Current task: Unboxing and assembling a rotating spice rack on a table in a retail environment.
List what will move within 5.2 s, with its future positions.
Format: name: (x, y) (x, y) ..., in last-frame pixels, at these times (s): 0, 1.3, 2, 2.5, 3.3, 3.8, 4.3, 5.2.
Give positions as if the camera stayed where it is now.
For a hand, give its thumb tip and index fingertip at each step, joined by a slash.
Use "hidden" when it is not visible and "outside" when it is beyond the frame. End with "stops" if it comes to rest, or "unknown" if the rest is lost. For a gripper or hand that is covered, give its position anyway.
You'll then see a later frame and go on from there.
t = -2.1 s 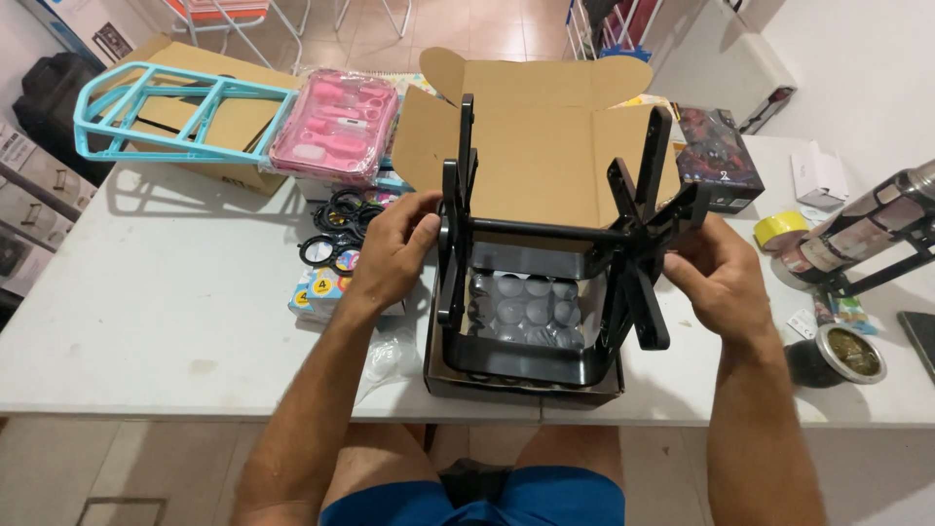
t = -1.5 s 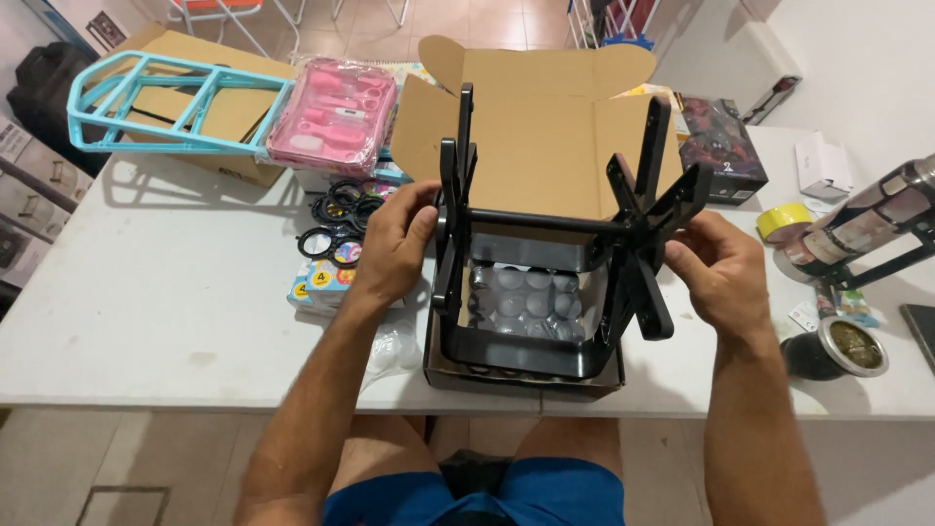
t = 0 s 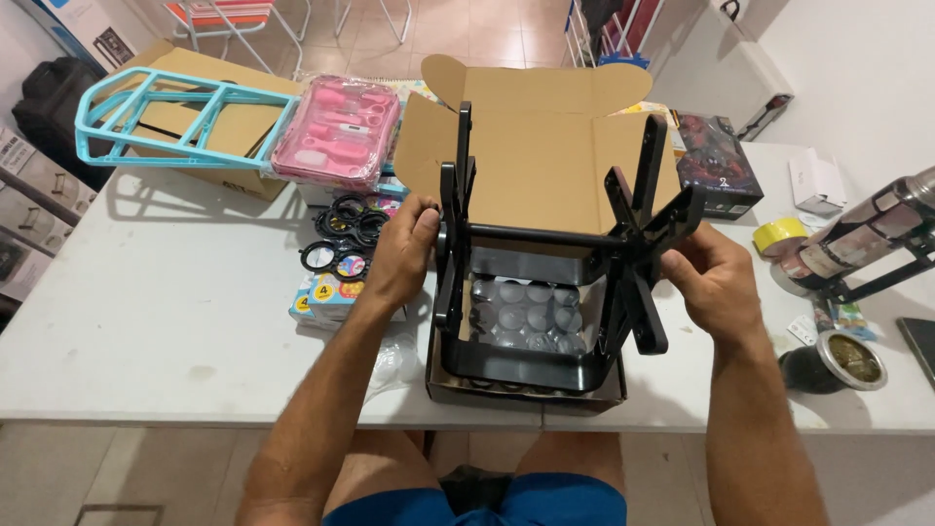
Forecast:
black star-shaped rack wheel: (643, 245) (643, 234) (643, 234) (643, 234) (643, 234) (643, 244) (647, 244) (676, 227)
small black round knob: (441, 234) (451, 432) (688, 423) (680, 352) (661, 364) stops
small black round knob: hidden (707, 396) (688, 376) stops
left hand: (434, 214)/(443, 219) (453, 445)/(474, 416) (690, 440)/(679, 426) (676, 382)/(678, 368) (589, 276)/(597, 258) (621, 260)/(617, 237) (622, 258)/(593, 243) (620, 271)/(597, 257)
right hand: (660, 259)/(650, 235) (706, 401)/(694, 374) (678, 372)/(687, 366) (680, 378)/(689, 358) (661, 296)/(685, 244) (632, 275)/(642, 219) (632, 270)/(655, 186) (621, 296)/(736, 156)

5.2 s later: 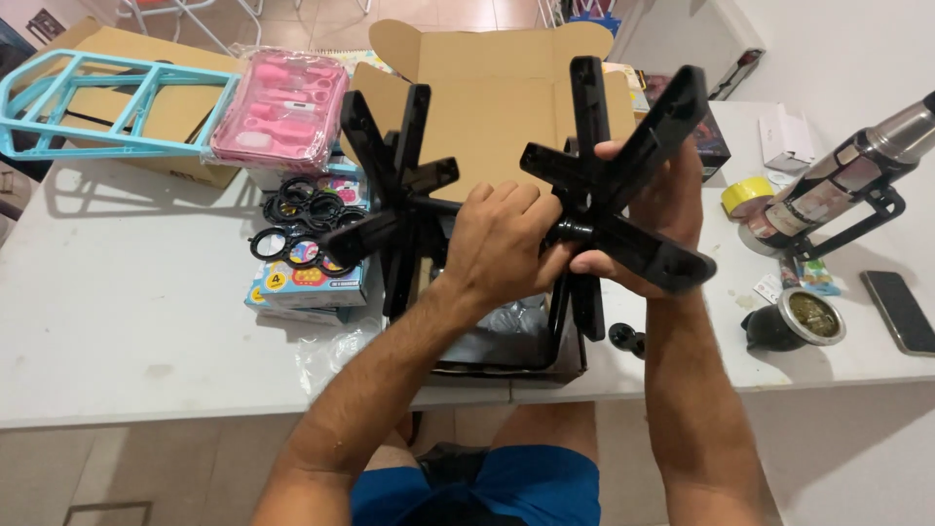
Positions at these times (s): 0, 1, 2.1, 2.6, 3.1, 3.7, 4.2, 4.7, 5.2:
black star-shaped rack wheel: (614, 190) (650, 312) (647, 284) stops
black star-shaped rack wheel: (387, 193) (434, 243) (529, 225) (551, 214) (719, 221) (656, 283) stops
black axle rod: (489, 219) (494, 239) (415, 165) (437, 185) (361, 191) (477, 326) (490, 354) (140, 343) (154, 386)
black U-shaped stand frame: (489, 354) (489, 354) (489, 354) (489, 354) (487, 349) (485, 343) (486, 326) (151, 280) (152, 366)
black U-shaped stand frame: (472, 227) (472, 227) (472, 227) (472, 227) (472, 227) (472, 227) (472, 227) (479, 227) (489, 237)
left hand: (566, 240)/(543, 227) (505, 243)/(517, 238) (454, 175)/(454, 170) (475, 183)/(471, 181) (387, 227)/(394, 226) (470, 361)/(474, 320) (452, 320)/(455, 319) (124, 344)/(124, 331) (115, 397)/(142, 376)
right hand: (564, 266)/(671, 110) (626, 326)/(646, 263) (507, 294)/(560, 170) (506, 265)/(563, 162) (671, 240)/(723, 207) (633, 292)/(654, 253) (600, 204)/(607, 178) (535, 178)/(554, 165) (581, 178)/(581, 165)

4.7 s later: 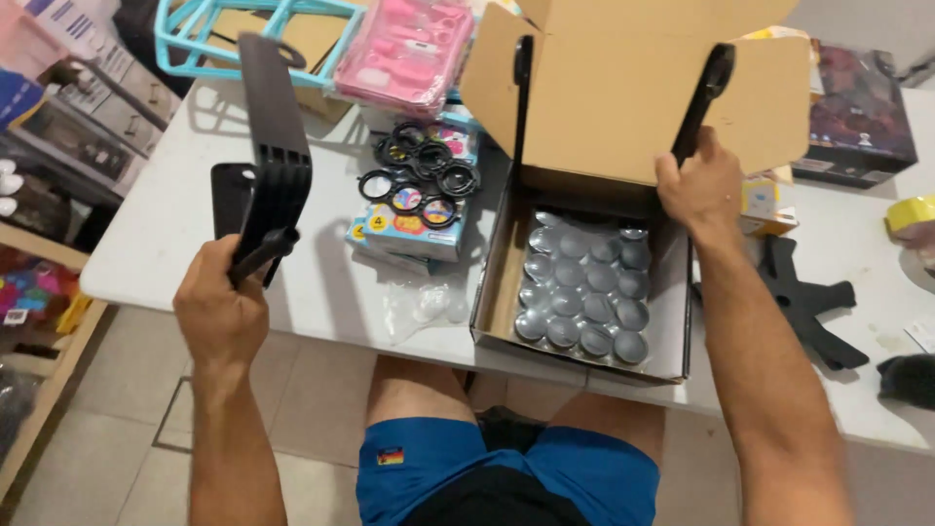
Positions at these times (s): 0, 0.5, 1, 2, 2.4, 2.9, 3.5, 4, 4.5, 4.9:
black axle rod: (256, 260) (256, 298) (245, 249) (267, 228) stops
black U-shaped stand frame: (275, 205) (262, 281) (258, 274) stops
black U-shaped stand frame: (592, 202) (591, 214) (576, 287) (646, 286) (650, 239) (690, 227) (609, 281) (573, 370) (585, 327) (572, 333)
left hand: (244, 259)/(245, 247) (226, 301)/(248, 287) (238, 268)/(240, 266) (431, 301)/(433, 286) (688, 375)/(686, 255) (622, 345)/(630, 337) (634, 310)/(642, 283) (510, 359)/(507, 274) (506, 283)/(500, 240) (497, 295)/(504, 233)
right hand: (665, 156)/(690, 144) (725, 164)/(728, 149) (687, 221)/(683, 213) (721, 249)/(728, 229) (731, 289)/(797, 282) (722, 286)/(786, 294) (701, 250)/(662, 243) (706, 323)/(691, 294) (654, 247)/(671, 262) (637, 293)/(668, 249)

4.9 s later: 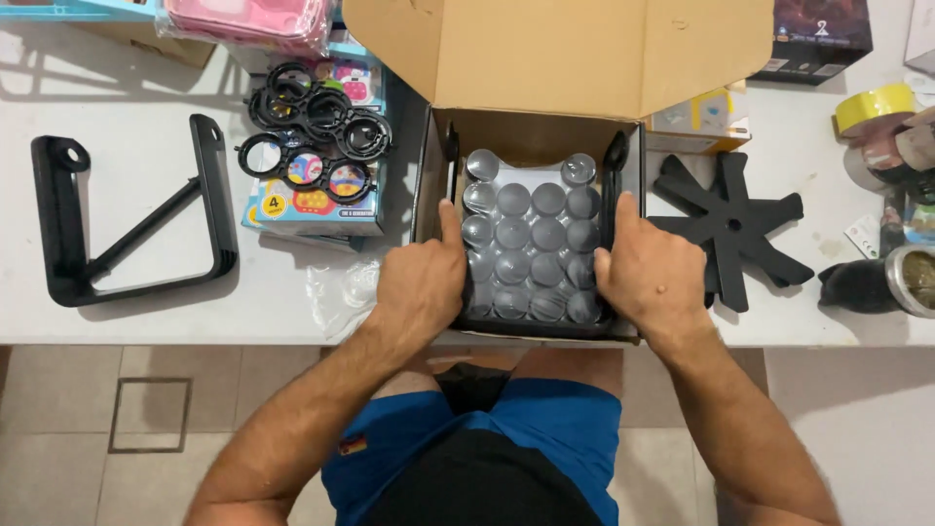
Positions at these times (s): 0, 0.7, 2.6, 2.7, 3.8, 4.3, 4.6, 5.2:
black U-shaped stand frame: (146, 286) (146, 286) (152, 294) (138, 285) (525, 136) (542, 122) (544, 126) (543, 135)
left hand: (444, 282)/(441, 206) (465, 313)/(453, 244) (251, 276)/(227, 259) (233, 264)/(220, 264) (442, 304)/(394, 218) (457, 241)/(430, 160) (452, 217)/(438, 165) (451, 218)/(441, 170)
right hand: (600, 258)/(631, 201) (595, 319)/(612, 266) unknown

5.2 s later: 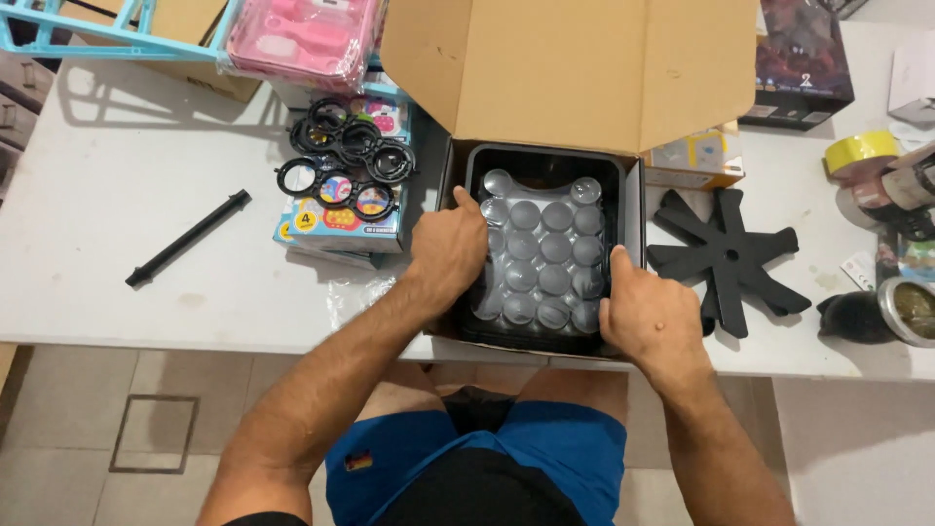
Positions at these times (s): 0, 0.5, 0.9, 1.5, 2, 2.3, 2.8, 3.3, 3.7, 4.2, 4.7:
black U-shaped stand frame: (545, 158) (545, 161) (538, 161) (548, 169) (540, 169) (539, 169) (543, 166) (540, 174) stops
left hand: (462, 233)/(454, 190) (465, 228)/(455, 190) (469, 211)/(456, 187) (542, 212)/(547, 188) (602, 207)/(616, 194) (626, 242)/(625, 174) (628, 244)/(619, 193) (618, 240)/(618, 191) (616, 257)/(618, 193) (616, 250)/(621, 196) (616, 218)/(618, 165)
right hand: (606, 303)/(619, 252) (624, 301)/(620, 254) (633, 294)/(620, 246) (607, 301)/(611, 255) (625, 287)/(625, 272) (608, 319)/(614, 266) (615, 330)/(616, 248) (619, 319)/(624, 274) (617, 335)/(623, 279) (614, 329)/(620, 272) (615, 325)/(612, 273)

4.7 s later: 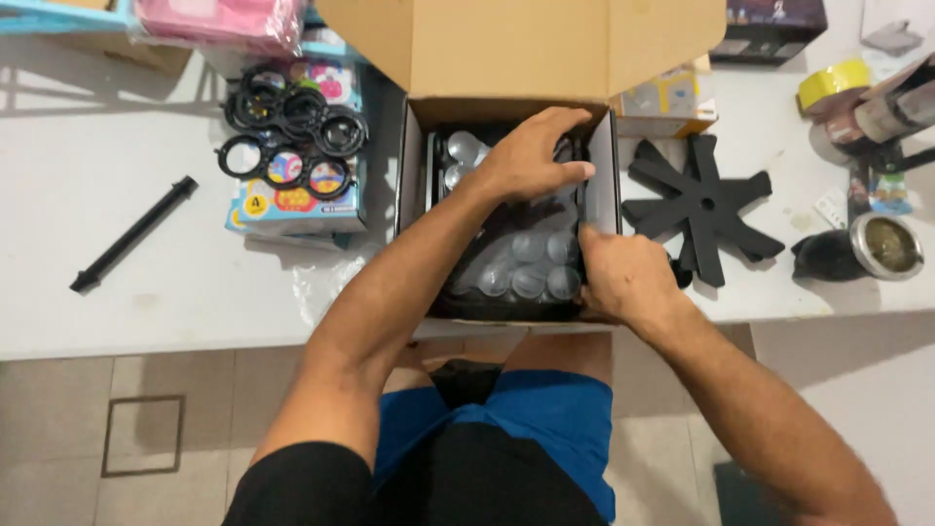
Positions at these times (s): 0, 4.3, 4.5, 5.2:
steel thermos with handle: (884, 114) outside outside outside
right hand: (592, 281)/(586, 228) outside outside (910, 275)/outside

